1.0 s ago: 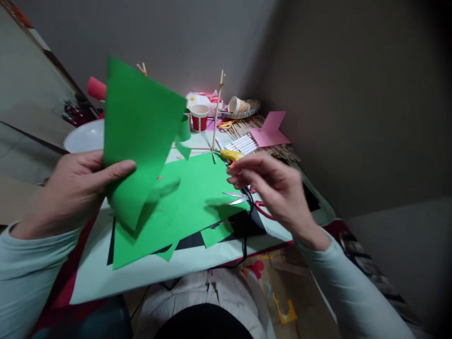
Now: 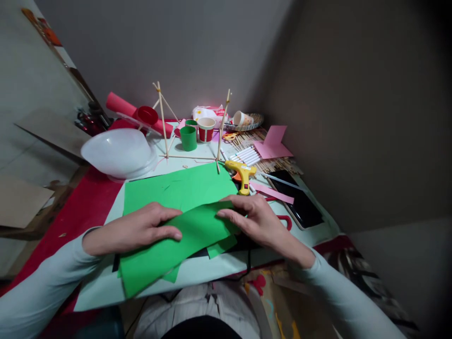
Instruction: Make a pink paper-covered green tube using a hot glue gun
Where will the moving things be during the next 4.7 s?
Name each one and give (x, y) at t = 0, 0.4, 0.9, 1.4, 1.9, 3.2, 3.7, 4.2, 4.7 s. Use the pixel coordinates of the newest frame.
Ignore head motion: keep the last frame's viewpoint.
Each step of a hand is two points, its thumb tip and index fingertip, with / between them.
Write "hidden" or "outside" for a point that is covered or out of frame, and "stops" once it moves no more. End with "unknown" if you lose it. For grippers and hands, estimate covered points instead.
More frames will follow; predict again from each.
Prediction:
green paper strip: (180, 241) (272, 200) (292, 175) (299, 168) (253, 159) (188, 194) stops
rectangular green paper scrap: (222, 247) (222, 247) (222, 247) (222, 247) (222, 247) (205, 261) (212, 294) outside outside
curved green paper scrap: (172, 275) (172, 275) (172, 275) (172, 275) (172, 275) (172, 275) (167, 259) hidden hidden
left hand: (183, 236)/(173, 237) (150, 282)/(141, 295) (202, 283)/(221, 246) (194, 261)/(206, 223) (187, 242)/(203, 213) (181, 230)/(195, 204) (187, 245)/(185, 224) (179, 237)/(187, 221) unknown
right hand: (219, 210)/(219, 204) (311, 191)/(309, 194) (327, 177)/(329, 182) (333, 173)/(341, 185) (283, 164)/(273, 159) (227, 268)/(214, 254) (236, 285)/(223, 283) (227, 259)/(216, 250) (229, 248)/(220, 244)

